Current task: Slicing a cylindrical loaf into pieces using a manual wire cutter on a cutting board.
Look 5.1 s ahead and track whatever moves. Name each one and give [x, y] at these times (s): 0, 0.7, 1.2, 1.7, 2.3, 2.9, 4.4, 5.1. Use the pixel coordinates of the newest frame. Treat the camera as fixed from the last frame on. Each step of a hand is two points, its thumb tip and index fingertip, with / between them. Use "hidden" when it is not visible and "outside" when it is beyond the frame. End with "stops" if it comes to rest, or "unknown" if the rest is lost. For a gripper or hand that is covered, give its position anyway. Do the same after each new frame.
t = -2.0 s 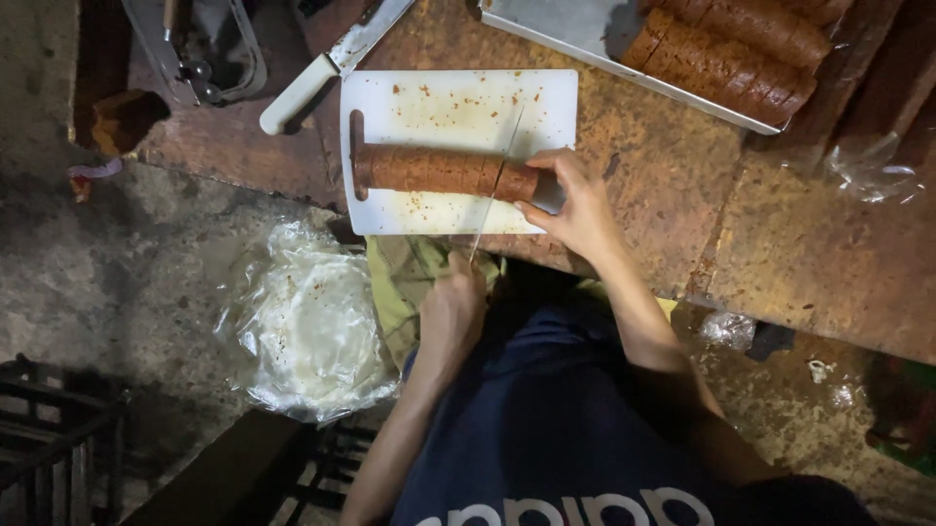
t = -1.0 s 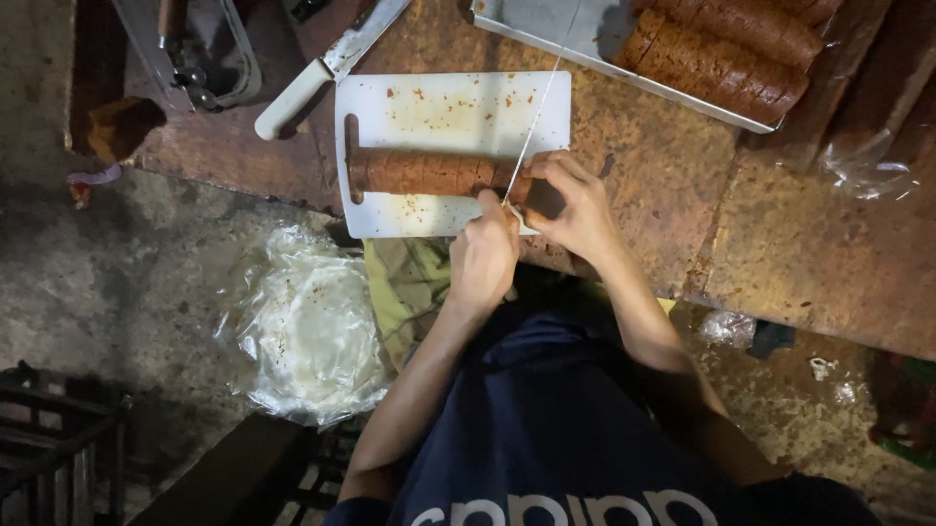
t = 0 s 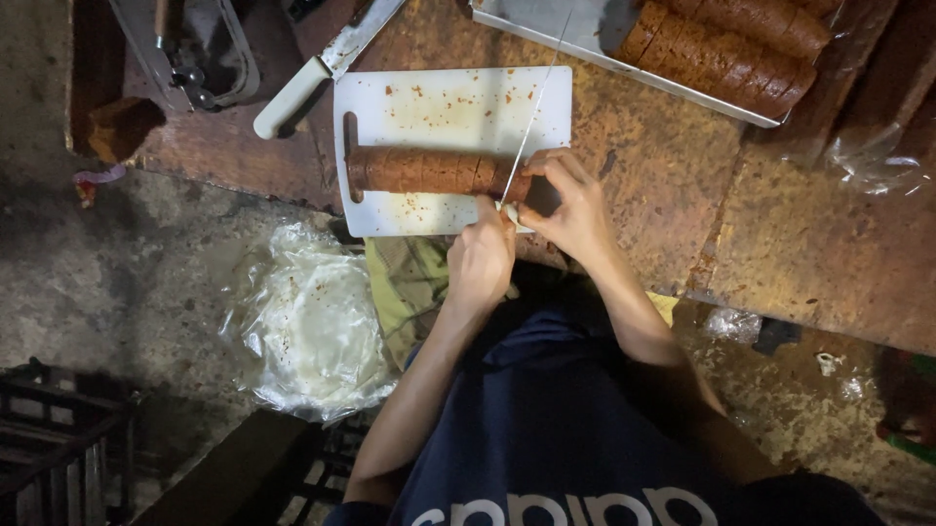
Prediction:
long white-handled slicing knife: [519, 158] [495, 217] [492, 234] [515, 168] [506, 192] [485, 250] [503, 209] [507, 197]
left hand: [510, 224]/[496, 219] [481, 286]/[467, 277] [471, 303]/[469, 299] [505, 228]/[494, 218] [499, 238]/[482, 231] [481, 307]/[461, 305] [494, 261]/[483, 253] [500, 247]/[487, 244]

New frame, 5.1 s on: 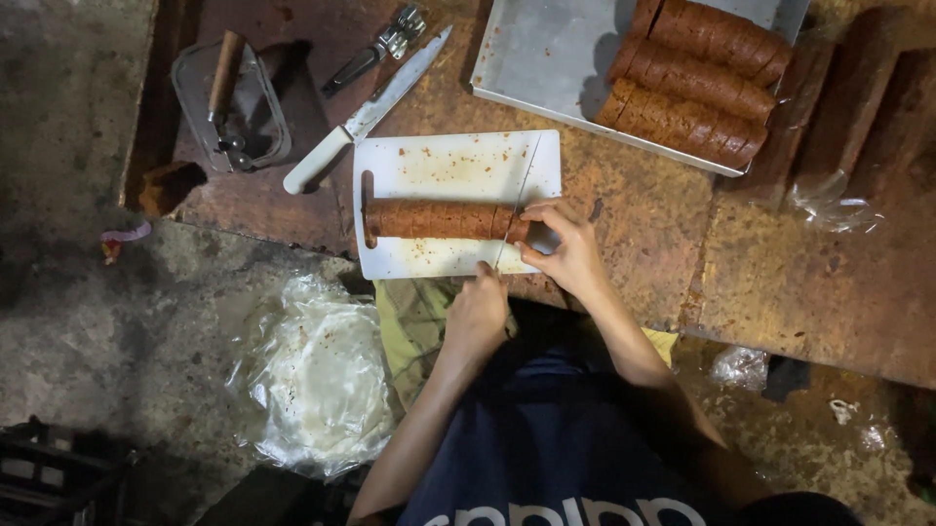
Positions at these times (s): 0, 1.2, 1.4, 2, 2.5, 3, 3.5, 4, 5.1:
long white-handled slicing knife: [506, 238] [472, 285] [351, 231] [327, 159] [310, 158] stops
brown cylindrical loaf: [448, 221] [444, 215] [442, 213] [415, 198] [430, 115] [573, 30] [578, 17] [545, 59] [545, 59]
brown cylindrical loaf: hidden hidden hidden hidden outside outside outside hidden [496, 187]
clear plastic wrapper sheet: hidden hidden hidden hidden outside outside outside hidden [417, 242]
left hand: [501, 282]/[489, 281] [463, 340]/[451, 340] [378, 295]/[365, 291] [379, 237]/[332, 202] [451, 173]/[417, 121] [563, 100]/[558, 75] [577, 123]/[556, 89] [452, 183]/[461, 183] [373, 254]/[371, 231]
right hand: [520, 244]/[523, 220] [536, 237]/[535, 208] [526, 236]/[531, 202] [493, 257]/[483, 194] [516, 131]/[523, 97] outside outside unknown

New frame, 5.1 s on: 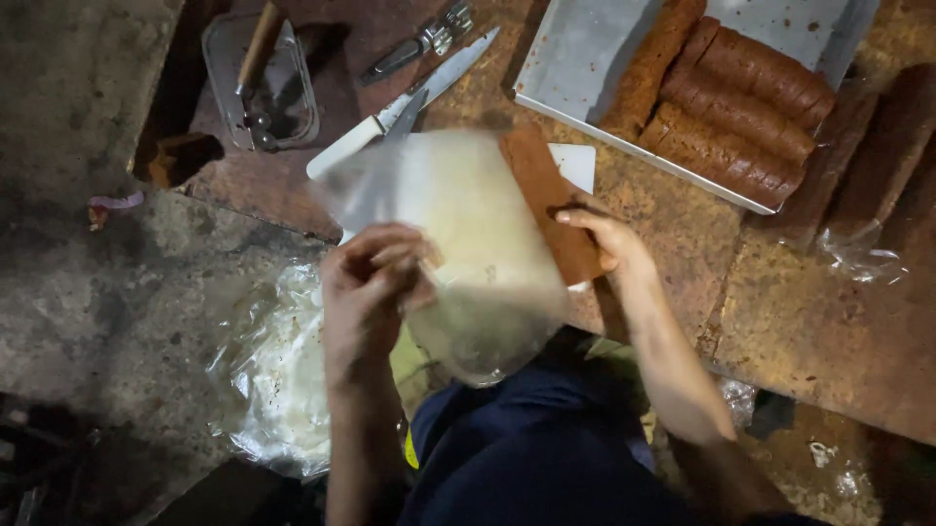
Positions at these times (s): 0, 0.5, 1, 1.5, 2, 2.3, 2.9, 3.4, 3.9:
long white-handled slicing knife: [398, 134] [398, 134] [398, 134] [372, 176] [447, 203] [466, 181] [468, 180] [462, 198] [455, 238]
brown cylindrical loaf: [553, 206] [515, 216] [514, 220] [521, 217] [512, 218] [514, 215] stops
clear plastic wrapper sheet: [456, 251] [332, 357] [312, 355] stops
left hand: [416, 260]/[415, 237] [270, 411]/[274, 413] [332, 451]/[310, 456] [366, 252]/[343, 231] [457, 270]/[445, 262] [475, 247]/[464, 243] [472, 240]/[458, 243] [462, 252]/[453, 258] [442, 324]/[427, 300]
right hand: [542, 217]/[551, 184] [536, 253]/[513, 194] [516, 252]/[495, 198] [488, 246]/[480, 201] [484, 239]/[488, 208] [488, 238]/[491, 211] [483, 233]/[491, 214] stops

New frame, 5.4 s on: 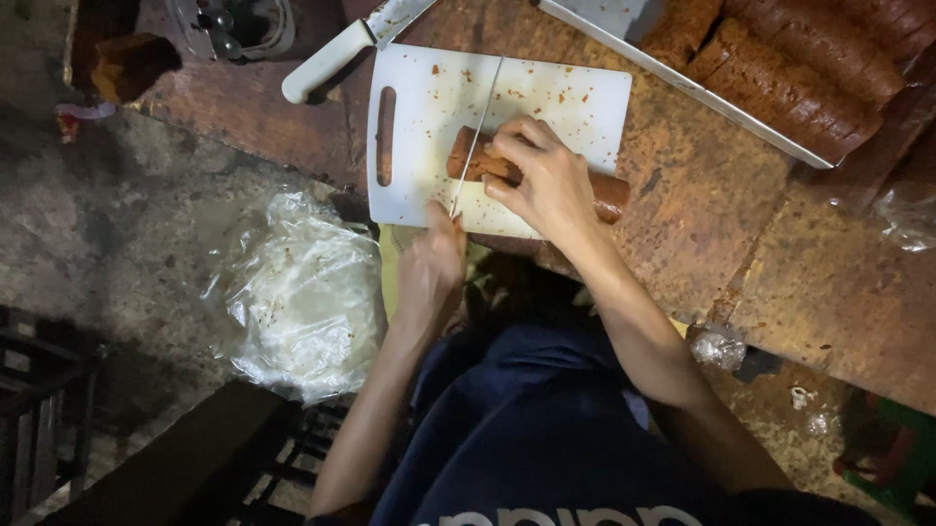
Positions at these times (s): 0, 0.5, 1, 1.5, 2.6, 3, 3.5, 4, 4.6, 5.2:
long white-handled slicing knife: [462, 181] [440, 242] [472, 150] [463, 174] [440, 254] [485, 133] [498, 137] [488, 157] [461, 235] [487, 166]
left hand: [453, 228]/[445, 227] [434, 319]/[410, 280] [478, 198]/[458, 193] [458, 222]/[448, 218] [436, 322]/[404, 290] [478, 199]/[463, 199] [495, 190]/[478, 194] [480, 211]/[468, 216] [460, 312]/[435, 295] [485, 213]/[468, 212]
right hand: [481, 180]/[498, 168] [482, 181]/[496, 167] [479, 182]/[501, 168] [482, 181]/[499, 165] [498, 191]/[498, 161] [507, 196]/[518, 161] [510, 189]/[520, 165] [505, 189]/[519, 167] [504, 190]/[517, 167] [499, 192]/[521, 174]

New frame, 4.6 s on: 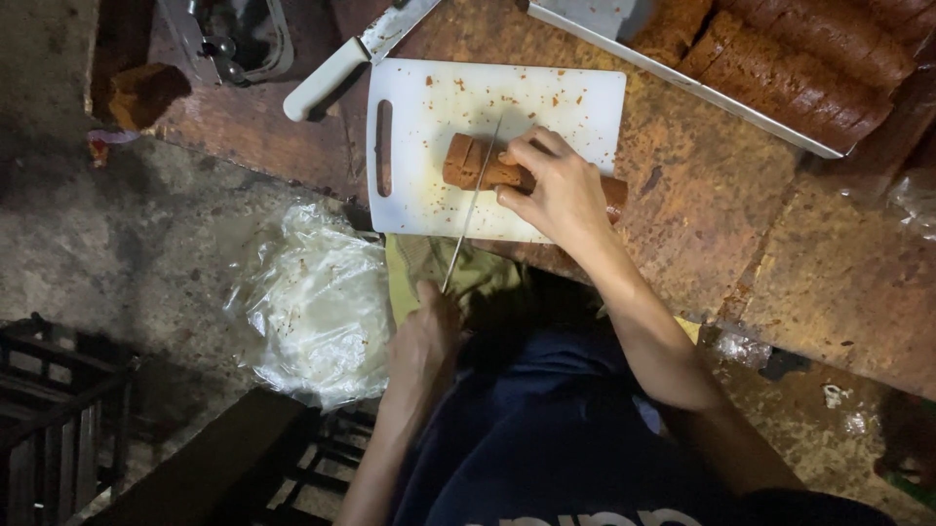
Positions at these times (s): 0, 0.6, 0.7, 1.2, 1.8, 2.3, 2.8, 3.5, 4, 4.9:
long white-handled slicing knife: [461, 241] [481, 172] [485, 164] [479, 184] [455, 258] [475, 205] [477, 192] [460, 255] [478, 194] [513, 148]
left hand: [461, 317]/[437, 301] [481, 219]/[466, 218] [482, 206]/[471, 206] [472, 235]/[462, 239] [445, 333]/[425, 305] [467, 261]/[446, 249] [474, 246]/[454, 245] [451, 325]/[422, 299] [473, 250]/[452, 246] [506, 207]/[490, 212]
right hand: [499, 196]/[510, 172] [494, 197]/[514, 179] [493, 196]/[513, 178] [495, 196]/[513, 176] [497, 192]/[510, 174] [499, 197]/[515, 176] [495, 194]/[511, 170] [503, 201]/[515, 170] [498, 206]/[514, 168] [521, 207]/[535, 173]

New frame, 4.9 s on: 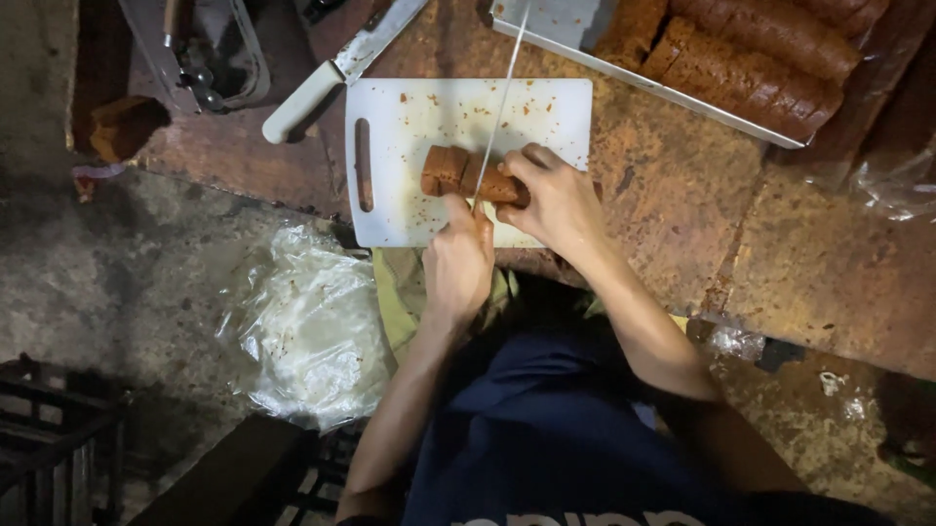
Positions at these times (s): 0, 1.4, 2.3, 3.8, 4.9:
long white-handled slicing knife: [487, 155] [456, 255] [475, 194] [480, 185] [481, 193]
left hand: [484, 212]/[469, 219] [447, 330]/[421, 307] [474, 238]/[462, 244] [477, 231]/[459, 231] [475, 242]/[461, 246]

